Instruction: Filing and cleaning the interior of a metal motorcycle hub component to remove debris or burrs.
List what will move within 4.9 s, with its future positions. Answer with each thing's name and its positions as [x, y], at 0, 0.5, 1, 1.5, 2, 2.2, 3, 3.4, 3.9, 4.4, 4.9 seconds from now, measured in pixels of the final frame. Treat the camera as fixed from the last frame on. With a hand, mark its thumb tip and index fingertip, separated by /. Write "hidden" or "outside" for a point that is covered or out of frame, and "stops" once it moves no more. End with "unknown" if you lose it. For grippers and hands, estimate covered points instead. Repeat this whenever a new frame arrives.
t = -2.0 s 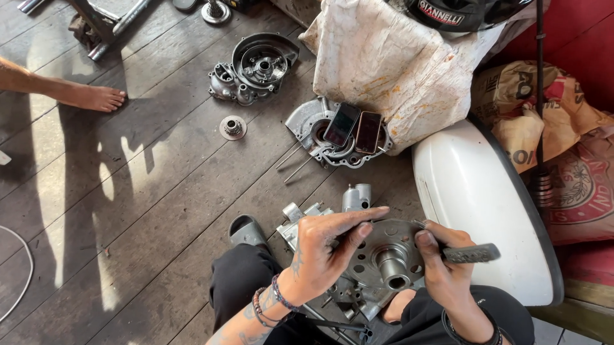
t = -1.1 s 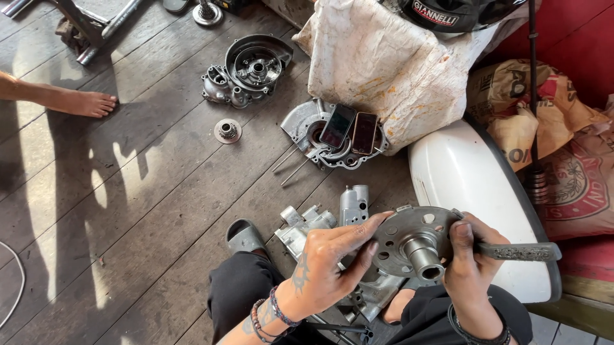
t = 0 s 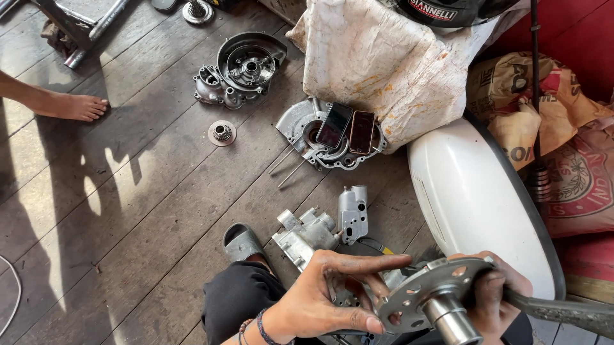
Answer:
round perforated metal hub with shaft: [436, 298] [442, 273] [438, 270] [448, 258] [446, 241] [445, 238] [447, 218] [459, 248] [340, 285] [287, 265] [296, 257]
long dark curved metal file: [547, 309] [527, 264] [521, 260] [531, 250] [538, 245] [533, 242] [529, 220] [523, 247] [371, 298] [351, 288] [350, 293]
left hand: [382, 329]/[407, 259] [394, 283]/[395, 262] [410, 300]/[403, 276] [400, 251]/[415, 254] [398, 266]/[396, 258] [397, 253]/[393, 248] [341, 266]/[330, 234] [336, 276]/[329, 259] [333, 274]/[331, 266] [277, 264]/[283, 264] [292, 254]/[288, 259]
right hand: [496, 283]/[487, 263] [485, 250]/[487, 245] [479, 239]/[463, 245] [493, 231]/[484, 229] [499, 225]/[493, 219] [498, 223]/[492, 220] [499, 209]/[499, 212] [496, 231]/[494, 233] [353, 293]/[362, 282] [342, 290]/[364, 282] [337, 283]/[353, 284]

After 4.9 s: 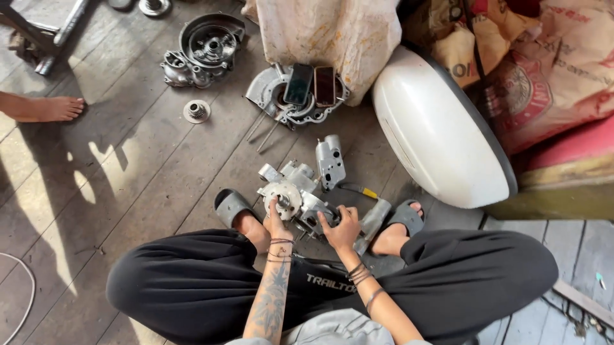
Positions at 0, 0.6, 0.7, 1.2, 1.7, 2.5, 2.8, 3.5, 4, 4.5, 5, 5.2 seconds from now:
round perforated metal hub with shaft: [282, 200] [281, 195] [281, 192] [276, 204] [316, 232] [300, 216] [316, 198] [322, 180] [302, 180] [314, 188] [311, 185] [305, 184]
long dark curved metal file: [333, 218] [331, 201] [330, 199] [359, 197] [361, 238] [335, 216] [350, 201] [351, 190] [333, 224] [353, 199] [366, 197] [370, 193]
left hand: [277, 195]/[276, 206] [270, 185]/[283, 194] [270, 183]/[279, 194] [271, 204]/[262, 202] [292, 240]/[304, 217] [274, 226]/[294, 184] [290, 203]/[313, 161] [288, 183]/[319, 145] [263, 185]/[294, 150] [276, 185]/[312, 150] [271, 185]/[309, 145] [262, 182]/[302, 141]
right hand: [320, 212]/[336, 211] [322, 196]/[334, 201] [322, 195]/[333, 197] [362, 203]/[364, 195] [367, 255]/[368, 244] [336, 226]/[335, 216] [351, 213]/[350, 203] [353, 202]/[353, 186] [331, 229]/[332, 221] [353, 203]/[351, 192] [340, 218]/[351, 198] [341, 218]/[353, 202]

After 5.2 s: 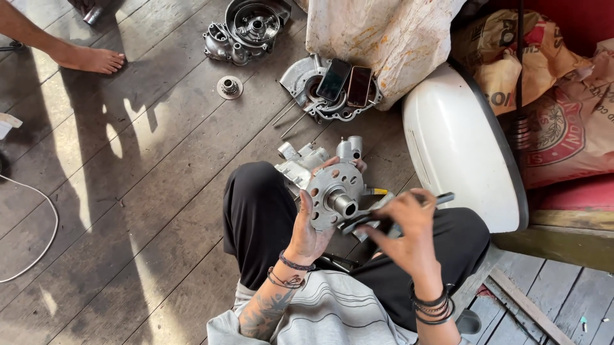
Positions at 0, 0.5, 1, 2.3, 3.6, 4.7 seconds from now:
round perforated metal hub with shaft: [335, 196] [329, 184] [298, 164] [344, 165] [299, 160] [278, 163]
long dark curved metal file: [389, 212] [406, 186] [338, 195] [356, 192] [345, 172] [351, 164]
left hand: [298, 188]/[338, 154] [292, 170]/[336, 143] [275, 143]/[315, 124] [334, 180]/[362, 136] [277, 166]/[321, 124] [258, 167]/[298, 127]
right hand: [357, 228]/[371, 216] [386, 185]/[396, 179] [336, 202]/[333, 179] [363, 191]/[376, 171] [344, 183]/[347, 171] [352, 164]/[354, 149]

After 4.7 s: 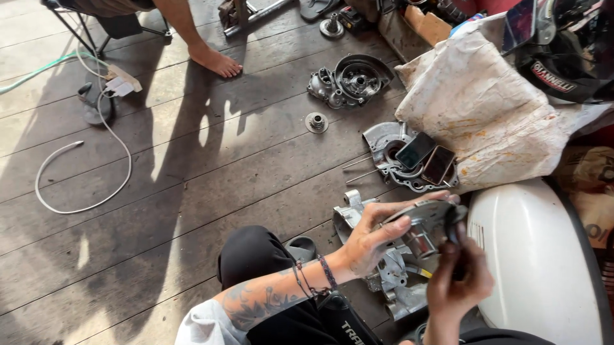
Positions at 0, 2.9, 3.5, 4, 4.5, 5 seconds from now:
round perforated metal hub with shaft: [420, 222] [434, 199] [470, 218] [498, 234] [499, 235] [509, 234]
long dark curved metal file: [455, 244] [512, 305] [519, 261] [580, 277] [554, 274] [524, 258]
left hand: [412, 222]/[443, 196] [463, 225]/[442, 150] [477, 185]/[496, 184] [497, 220]/[486, 213] [506, 207]/[475, 212] [494, 197]/[474, 207]
right hand: [455, 245]/[463, 231] [555, 286]/[572, 261] [515, 253]/[536, 239] [554, 263]/[563, 263] [552, 260]/[551, 267] [499, 255]/[509, 260]

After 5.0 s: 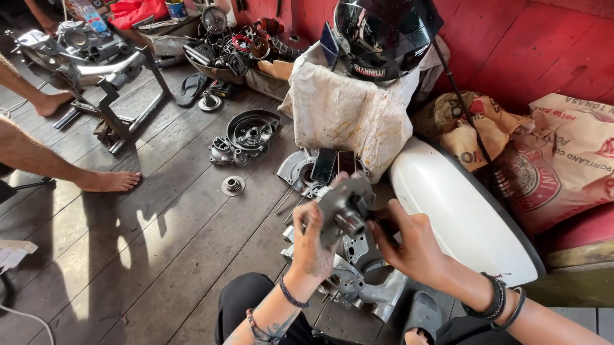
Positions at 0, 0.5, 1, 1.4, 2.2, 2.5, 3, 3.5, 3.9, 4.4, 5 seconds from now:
round perforated metal hub with shaft: [345, 210] [349, 205] [345, 204] [366, 223] [365, 231] [358, 230] [361, 232] [357, 223] [363, 221] [363, 221] [369, 235]
long dark curved metal file: [384, 218] [392, 205] [395, 198] [410, 192] [423, 185] [418, 191] [421, 189] [414, 193] [416, 182] [425, 190] [449, 188]
left hand: [311, 192]/[320, 202] [348, 203]/[342, 185] [325, 193]/[340, 186] [350, 180]/[375, 183] [365, 203]/[388, 194] [372, 200]/[390, 206] [367, 198]/[385, 199] [348, 193]/[366, 191] [345, 196]/[352, 201] [338, 196]/[349, 208] [354, 211]/[364, 222]
right hand: [369, 225]/[375, 225] [384, 217]/[384, 213] [379, 202]/[384, 195] [386, 203]/[394, 198] [374, 221]/[385, 218] [367, 228]/[379, 232] [370, 224]/[381, 223] [377, 206]/[385, 200] [385, 194]/[395, 187] [399, 199]/[406, 190] [423, 199]/[427, 193]

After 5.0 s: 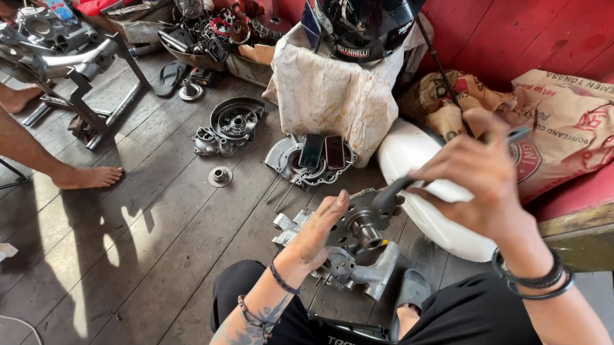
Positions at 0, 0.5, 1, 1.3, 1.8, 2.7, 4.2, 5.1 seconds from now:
round perforated metal hub with shaft: [359, 219] [368, 226] [361, 213] [357, 206] [358, 202] [356, 208] stops
long dark curved metal file: [436, 168] [467, 146] [419, 196] [418, 191] [414, 173] [411, 185] [399, 194] [398, 196]
left hand: [343, 196]/[353, 207] [353, 209]/[370, 211] [352, 200]/[382, 192] [352, 196]/[382, 184] [361, 210]/[384, 176] [370, 209]/[385, 180] [365, 217]/[380, 176] [371, 215]/[381, 174]
right hand: [411, 180]/[415, 173] [426, 156]/[436, 149] [394, 210]/[400, 193] [388, 202]/[402, 188] [384, 198]/[398, 179] [376, 197]/[397, 191] [372, 200]/[390, 198] [370, 207]/[389, 202]

